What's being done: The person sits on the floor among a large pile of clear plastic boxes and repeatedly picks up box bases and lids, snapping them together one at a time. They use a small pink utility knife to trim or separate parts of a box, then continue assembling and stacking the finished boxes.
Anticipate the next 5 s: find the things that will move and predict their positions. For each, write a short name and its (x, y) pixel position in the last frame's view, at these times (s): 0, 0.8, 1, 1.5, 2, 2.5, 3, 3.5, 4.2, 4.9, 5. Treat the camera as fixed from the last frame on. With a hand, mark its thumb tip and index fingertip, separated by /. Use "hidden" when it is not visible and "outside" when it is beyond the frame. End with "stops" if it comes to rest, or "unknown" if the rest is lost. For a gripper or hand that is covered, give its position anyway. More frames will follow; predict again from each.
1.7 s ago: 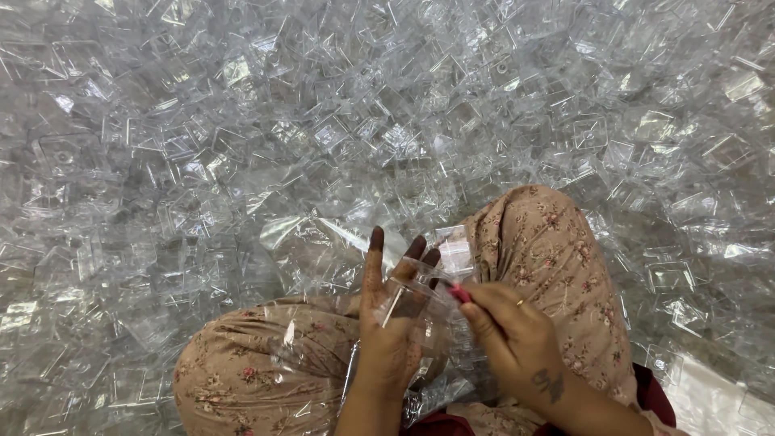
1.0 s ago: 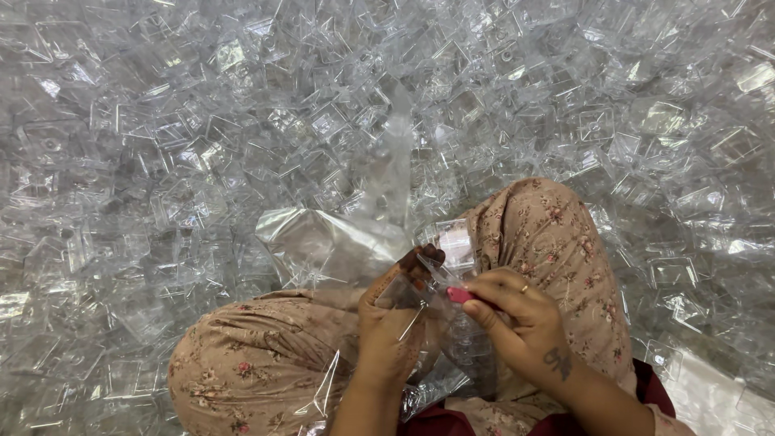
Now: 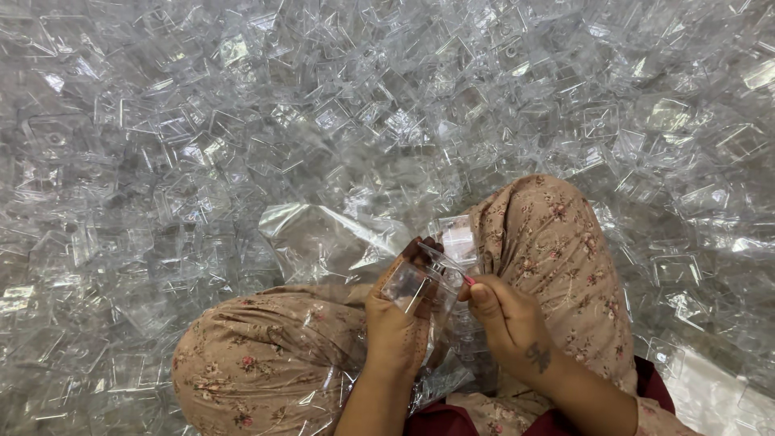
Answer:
pink utility knife: (467, 280) (458, 330) (519, 248) (476, 212) (538, 131) (472, 151) (467, 173) (480, 175) (479, 175) (465, 186) (472, 184)
clear plastic box: (423, 281) (434, 277) (499, 213) hidden hidden hidden hidden hidden hidden hidden hidden
stack of clear plastic boxes: (466, 312) (466, 312) (466, 312) (463, 316) (449, 307) (450, 261) (450, 261) (450, 261) (450, 261) (450, 261) (449, 276)
clear plastic box: hidden hidden hidden hidden hidden (457, 140) (416, 180) (420, 201) (436, 194) (438, 225) hidden
left hand: (430, 284)/(419, 252) (431, 277)/(421, 260) (445, 289)/(425, 256) (463, 288)/(417, 250) (451, 304)/(409, 265) (411, 218)/(381, 181) (444, 202)/(394, 152) (425, 200)/(421, 179) (412, 215)/(416, 192) (440, 244)/(425, 226) (441, 250)/(427, 236)
right hand: (478, 289)/(464, 296) (446, 319)/(439, 291) (469, 222)/(474, 212) (452, 240)/(465, 239) (498, 159)/(516, 134) (467, 170)/(487, 125) (427, 195)/(428, 155) (438, 202)/(433, 175) (452, 180)/(458, 182) (437, 214)/(457, 205) (436, 213)/(454, 206)

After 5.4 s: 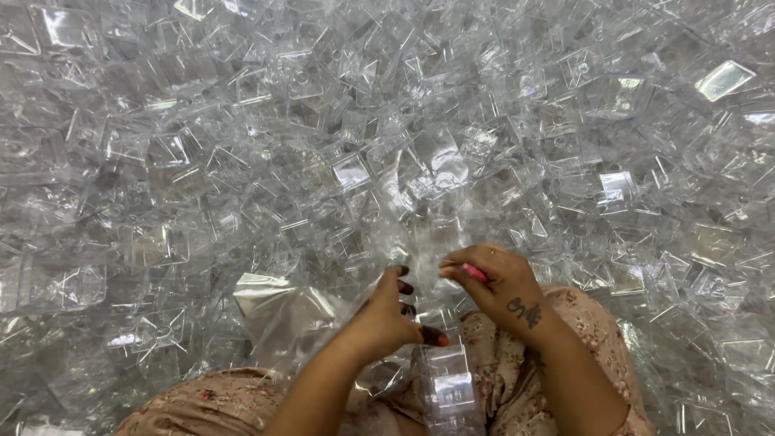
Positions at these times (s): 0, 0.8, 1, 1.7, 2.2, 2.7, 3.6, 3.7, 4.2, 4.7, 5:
pink utility knife: (475, 272) (499, 245) (448, 260) (519, 233) (480, 262) (446, 233) (431, 236) (428, 238) (429, 249) (431, 250) (442, 240)
stack of clear plastic boxes: (449, 381) (450, 378) (446, 377) (455, 378) (457, 373) (476, 390) (477, 396) (474, 391) (466, 402) (469, 405) (475, 395)
clear plastic box: (438, 248) (441, 242) (426, 262) (452, 265) (446, 279) hidden hidden hidden hidden hidden hidden
left hand: (448, 337)/(403, 271) (432, 322)/(429, 312) (444, 320)/(414, 274) (466, 334)/(433, 260) (462, 315)/(417, 254) outside outside/(445, 407) outside/(442, 391) (431, 400)/(424, 361) (439, 392)/(429, 343) (438, 346)/(423, 286)
right hand: (444, 278)/(445, 266) (460, 263)/(459, 240) (442, 287)/(440, 249) (490, 236)/(474, 229) (455, 270)/(445, 265) (425, 246)/(428, 248) (413, 249)/(412, 232) (412, 249)/(408, 229) (413, 259)/(429, 265) (412, 256)/(424, 272) (427, 247)/(419, 264)

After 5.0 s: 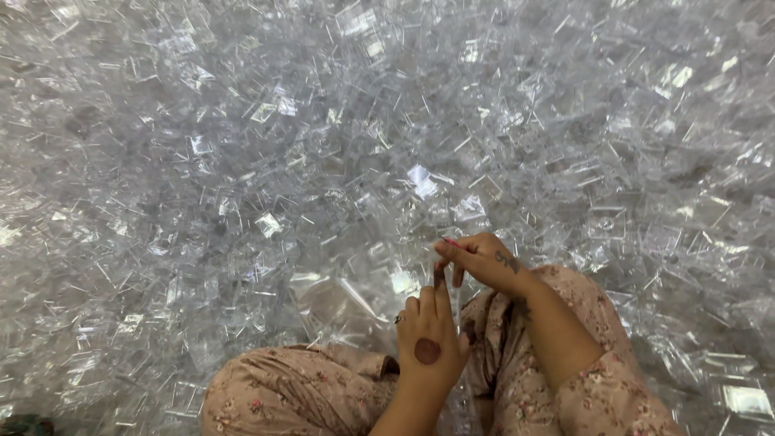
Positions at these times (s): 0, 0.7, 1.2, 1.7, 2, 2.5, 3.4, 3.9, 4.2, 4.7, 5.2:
pink utility knife: (453, 243) (494, 279) (500, 273) (476, 327) hidden hidden (480, 377) (479, 378) (476, 383) (499, 359) (471, 412)
stack of clear plastic boxes: (455, 345) (469, 354) (474, 369) (448, 336) (446, 315) (444, 335) (439, 380) (434, 383) (432, 390) (450, 403) (419, 423)
clear plastic bag: hidden hidden hidden hidden hidden (441, 224) (410, 281) (413, 283) (404, 299) (369, 320) (398, 338)
left hand: (463, 339)/(441, 284) (474, 344)/(440, 295) (323, 333)/(276, 326) (436, 218)/(433, 196) (460, 214)/(472, 187) (451, 204)/(442, 209) (402, 284)/(397, 280) (407, 310)/(396, 289) (414, 297)/(398, 286) (292, 297)/(302, 288) (371, 287)/(356, 270)
right hand: (437, 249)/(440, 268) (465, 280)/(481, 251) (459, 292)/(480, 257) (431, 333)/(453, 273) (420, 297)/(444, 242) (418, 281)/(444, 219) (429, 408)/(433, 324) (426, 416)/(427, 323) (425, 422)/(423, 328) (447, 402)/(436, 333) outside/(404, 362)

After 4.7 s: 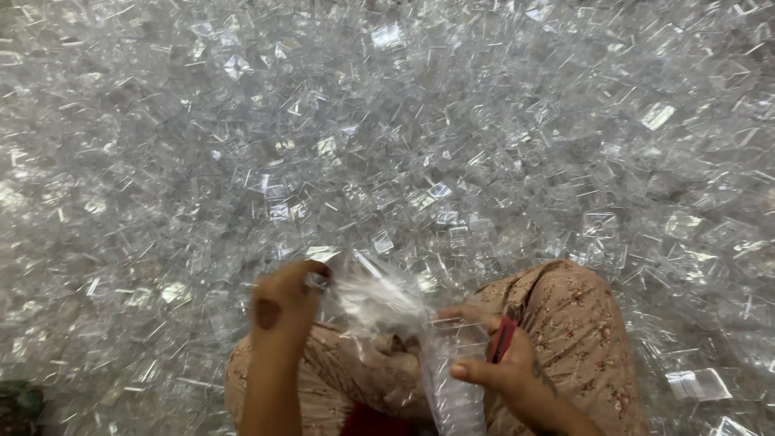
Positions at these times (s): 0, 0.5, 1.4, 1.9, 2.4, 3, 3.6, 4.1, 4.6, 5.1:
pink utility knife: (503, 339) (479, 380) (482, 309) (473, 329) (490, 435) outside (466, 425) outside (520, 393) (576, 427)
stack of clear plastic boxes: (457, 378) (431, 390) (450, 363) (433, 383) (413, 378) (407, 349) (411, 334) (413, 343) (403, 328) outside
clear plastic bag: (381, 303) (411, 317) (445, 272) (436, 279) (404, 328) (397, 324) (402, 312) (404, 311) (400, 315) (392, 429)
left hand: (306, 279)/(316, 271) (385, 272)/(372, 256) (442, 381)/(454, 369) (395, 379)/(398, 358) outside outside (422, 416)/(416, 402) (408, 388)/(400, 375) outside/(519, 435) (474, 371)/(458, 362)
right hand: (456, 373)/(444, 317) (441, 422)/(416, 339) (455, 313)/(450, 281) (460, 334)/(458, 331) outside/(472, 412) (482, 430)/(472, 409) (466, 414)/(471, 401) (465, 411)/(436, 378) (486, 371)/(498, 340) outside/(548, 429)

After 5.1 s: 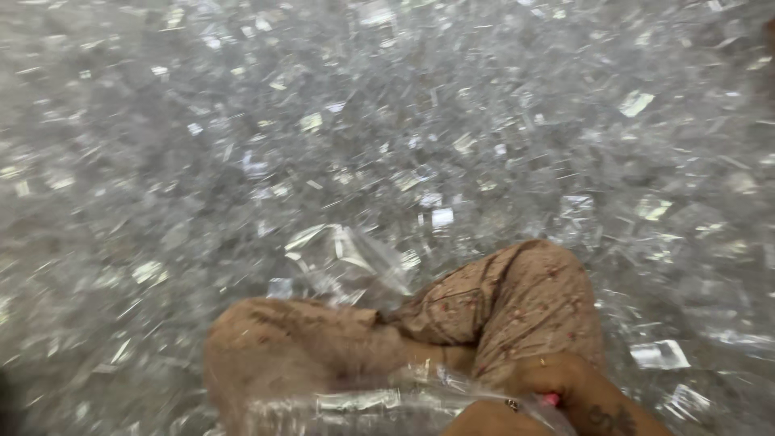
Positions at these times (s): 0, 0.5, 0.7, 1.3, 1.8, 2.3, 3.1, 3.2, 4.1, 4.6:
pink utility knife: (550, 398) (655, 369) (600, 265) (495, 251) (461, 258) (457, 273) (487, 252) (477, 259) (478, 268) (543, 216)
clear plastic box lid: hidden hidden hidden (467, 217) (440, 237) (428, 249) (446, 239) hidden hidden hidden
left hand: (457, 343)/(441, 335) (343, 310)/(331, 273) (324, 319)/(328, 278) (373, 231)/(396, 226) (358, 229)/(390, 231) (402, 250)/(398, 236) (386, 255)/(384, 234) (396, 247)/(391, 235) (422, 248)/(399, 231) (405, 240)/(375, 217)
right hand: (517, 411)/(524, 401) (629, 379)/(609, 349) (574, 275)/(584, 264) (470, 236)/(468, 228) (449, 252)/(445, 241) (430, 267)/(431, 254) (456, 251)/(458, 251) (444, 265)/(448, 245) (456, 258)/(455, 270) (518, 200)/(530, 190)

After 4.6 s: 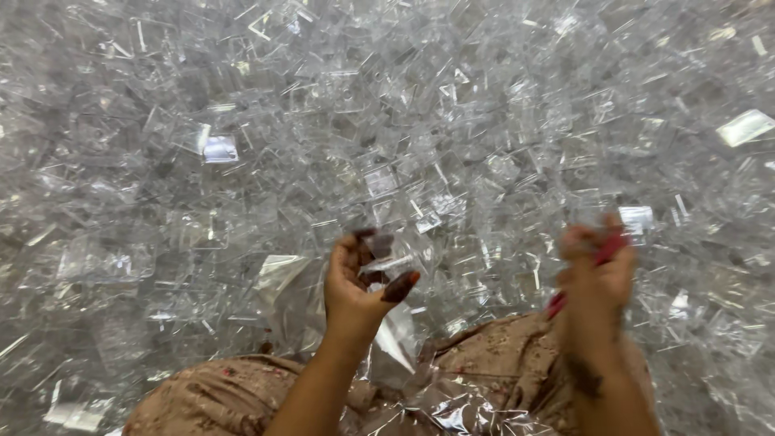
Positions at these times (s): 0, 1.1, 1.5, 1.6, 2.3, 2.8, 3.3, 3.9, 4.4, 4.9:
pink utility knife: (590, 269) (515, 312) (550, 295) (544, 294) (459, 305) (454, 307) (448, 307) (460, 310) (457, 309) (458, 318)
clear plastic box: (394, 257) (445, 285) (412, 265) (415, 268) (408, 280) (414, 290) (416, 289) (426, 282) (428, 281) (435, 284)
left hand: (415, 277)/(377, 235) (449, 301)/(452, 264) (423, 277)/(415, 238) (427, 280)/(421, 241) (401, 273)/(411, 246) (399, 271)/(419, 258) (408, 276)/(416, 262) (427, 279)/(430, 254) (433, 281)/(431, 253) (453, 292)/(446, 258)
right hand: (562, 244)/(577, 229) (485, 304)/(483, 303) (528, 259)/(541, 241) (518, 265)/(524, 243) (463, 312)/(453, 300) (452, 314)/(452, 303) (448, 318)/(447, 304) (459, 318)/(459, 303) (457, 316)/(456, 305) (460, 326)/(457, 328)

